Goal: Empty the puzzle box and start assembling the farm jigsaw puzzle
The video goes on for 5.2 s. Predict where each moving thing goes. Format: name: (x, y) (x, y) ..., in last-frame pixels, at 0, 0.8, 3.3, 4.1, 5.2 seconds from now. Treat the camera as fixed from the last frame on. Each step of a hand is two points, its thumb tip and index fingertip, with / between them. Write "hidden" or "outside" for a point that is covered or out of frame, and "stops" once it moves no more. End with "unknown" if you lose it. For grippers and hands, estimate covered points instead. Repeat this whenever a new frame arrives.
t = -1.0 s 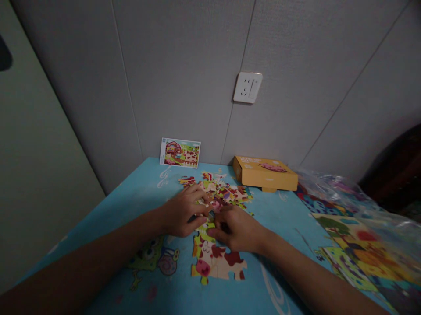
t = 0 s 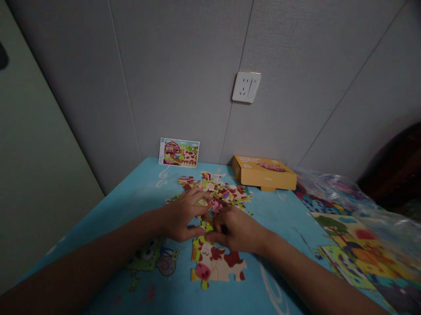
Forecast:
left hand: (203, 233)/(207, 223) (202, 214)/(204, 209) (209, 223)/(213, 221) (187, 182)/(187, 184) (209, 225)/(212, 209)
right hand: (209, 238)/(224, 239) (210, 240)/(219, 235) (254, 301)/(273, 292) (223, 209)/(227, 216) (209, 231)/(209, 200)

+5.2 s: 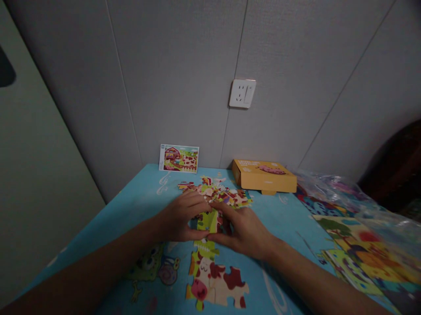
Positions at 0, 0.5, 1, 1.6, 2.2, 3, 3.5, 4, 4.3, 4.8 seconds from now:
lime green jigsaw piece: (208, 221) (209, 223) (208, 223) (208, 228) (211, 230) (211, 220) (211, 221) (221, 198) (230, 191) (226, 198)
left hand: (210, 232)/(212, 215) (207, 233)/(214, 218) (207, 234)/(214, 218) (203, 235)/(215, 222) (207, 237)/(217, 224) (209, 238)/(215, 212) (210, 241)/(215, 212) (207, 231)/(208, 194) (202, 215)/(199, 189) (200, 209)/(193, 196)
right hand: (210, 237)/(210, 206) (210, 238)/(211, 212) (210, 238)/(211, 211) (209, 243)/(213, 219) (211, 245)/(221, 226) (215, 233)/(222, 216) (216, 234)/(218, 213) (223, 207)/(229, 192) (230, 196)/(238, 190) (232, 201)/(230, 198)

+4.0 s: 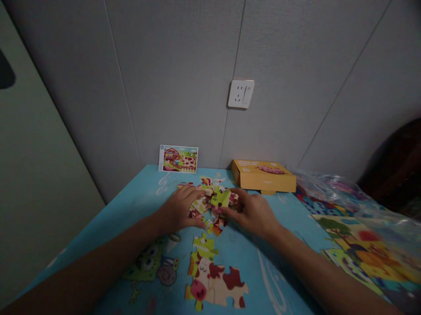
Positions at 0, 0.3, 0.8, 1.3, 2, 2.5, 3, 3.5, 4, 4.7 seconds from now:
lime green jigsaw piece: (220, 198) (230, 191) (225, 198) (227, 197) (227, 197) (227, 197) (227, 197) (227, 197) (226, 197) (217, 201)
left hand: (206, 231)/(207, 194) (201, 216)/(198, 190) (199, 209)/(193, 196) (188, 200)/(186, 196) (193, 205)/(190, 199) (192, 204)/(192, 203) (177, 189)/(174, 185) (188, 197)/(176, 193) (190, 200)/(179, 196) (201, 205)/(197, 185)
right hand: (222, 207)/(228, 192) (230, 196)/(237, 190) (231, 201)/(229, 198) (228, 209)/(226, 214) (226, 209)/(225, 215) (226, 209)/(225, 213) (226, 209)/(225, 214) (226, 209)/(224, 212) (226, 205)/(227, 193) (221, 209)/(224, 200)

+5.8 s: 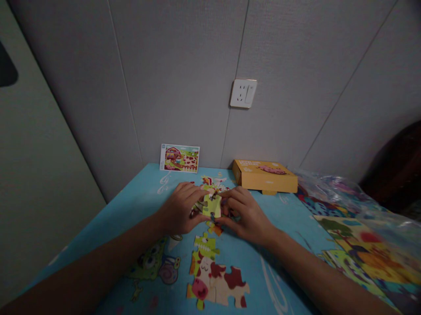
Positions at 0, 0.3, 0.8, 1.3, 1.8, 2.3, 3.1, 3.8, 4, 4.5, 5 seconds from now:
lime green jigsaw piece: (211, 207) (193, 187) (192, 197) hidden hidden hidden hidden hidden hidden hidden hidden
orange-brown and green jigsaw piece: hidden hidden (225, 201) (223, 197) (217, 203) (215, 201) (202, 200) stops
left hand: (209, 217)/(210, 195) (194, 194)/(188, 183) (196, 200)/(195, 192) (198, 202)/(200, 191) (208, 220)/(213, 188) (208, 218)/(213, 200) (201, 204)/(200, 201) stops
right hand: (217, 218)/(227, 217) (225, 204)/(228, 191) (227, 206)/(226, 198) (231, 202)/(231, 190) (226, 211)/(223, 195) (222, 217)/(220, 198) (225, 208)/(219, 198) (267, 313)/(258, 293) unknown

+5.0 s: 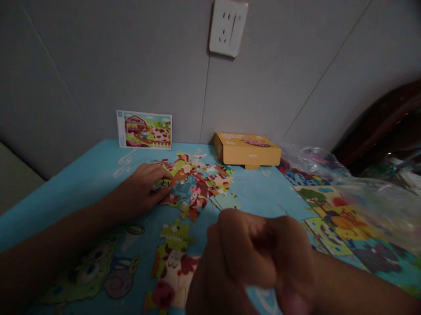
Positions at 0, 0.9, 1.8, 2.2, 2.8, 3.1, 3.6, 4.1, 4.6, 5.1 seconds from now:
green jigsaw piece with cow patches: hidden hidden (180, 191) (180, 192) (178, 196) (178, 197) (177, 197) (177, 198) (181, 181) (186, 178)
left hand: (172, 189)/(173, 182) (175, 198)/(180, 185) (175, 191)/(182, 183) (173, 187)/(177, 181) (174, 189)/(178, 190) (174, 189)/(178, 191) (174, 187)/(178, 188) (172, 185)/(177, 185) (160, 174)/(171, 173) (170, 181)/(175, 170)
right hand: (263, 292)/(261, 265) (192, 203)/(192, 194) (192, 194)/(194, 203) (195, 191)/(190, 187) (194, 195)/(192, 198) (194, 196)/(192, 199) (195, 202)/(189, 197) (193, 201)/(187, 197) (197, 191)/(192, 190) (197, 184)/(203, 197)

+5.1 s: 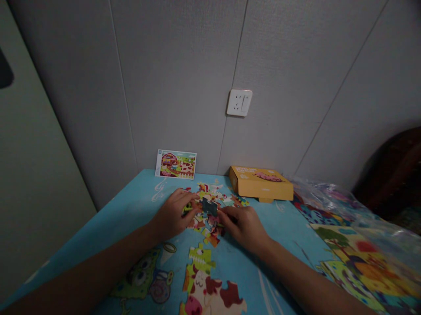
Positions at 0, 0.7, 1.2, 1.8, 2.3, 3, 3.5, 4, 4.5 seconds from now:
green jigsaw piece with cow patches: (209, 207) (210, 211) (208, 210) (210, 213) (211, 212) (210, 209) (191, 193) (185, 200) hidden
left hand: (197, 208)/(201, 199) (199, 212)/(200, 211) (197, 209)/(194, 218) (200, 219)/(199, 218) (201, 217)/(202, 215) (199, 212)/(199, 214) (189, 197)/(188, 201) (188, 199)/(187, 187) (200, 224)/(205, 207)
right hand: (219, 213)/(223, 226) (221, 210)/(226, 224) (219, 213)/(224, 226) (221, 209)/(223, 222) (222, 208)/(225, 222) (220, 217)/(218, 218) (222, 215)/(219, 215) (222, 217)/(219, 211) (218, 222)/(214, 208)

